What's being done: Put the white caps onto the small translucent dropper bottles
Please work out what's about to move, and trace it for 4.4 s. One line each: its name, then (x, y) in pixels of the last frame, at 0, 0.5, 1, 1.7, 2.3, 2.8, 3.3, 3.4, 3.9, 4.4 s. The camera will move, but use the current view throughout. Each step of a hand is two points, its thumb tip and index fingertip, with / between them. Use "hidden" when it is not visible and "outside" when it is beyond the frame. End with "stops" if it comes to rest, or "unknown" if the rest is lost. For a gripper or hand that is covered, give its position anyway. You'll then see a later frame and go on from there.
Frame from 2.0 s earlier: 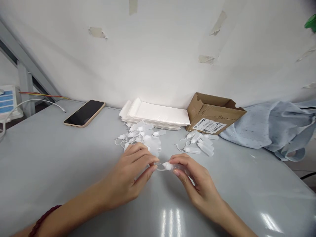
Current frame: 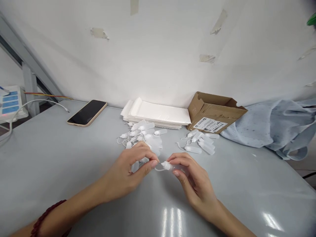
small translucent dropper bottle with white cap: (173, 167) (174, 166) (173, 169) (174, 167) (169, 157) (151, 132) stops
small translucent dropper bottle with white cap: (193, 149) (193, 149) (193, 149) (193, 149) (193, 149) (194, 151) (184, 158) (181, 162) (176, 168) (177, 167)
left hand: (155, 161)/(158, 168) (152, 161)/(159, 163) (150, 164)/(157, 170) (154, 163)/(158, 167) (149, 153)/(151, 157) (136, 135)/(139, 131) (150, 152)/(154, 150) (153, 155)/(157, 151) (155, 159)/(159, 163) (156, 161)/(161, 167)
right hand: (177, 170)/(169, 165) (178, 170)/(170, 165) (177, 171)/(170, 168) (177, 170)/(169, 165) (176, 162)/(172, 152) (193, 153)/(188, 149) (183, 160)/(177, 153) (180, 165)/(174, 157) (177, 172)/(168, 164) (177, 172)/(170, 163)

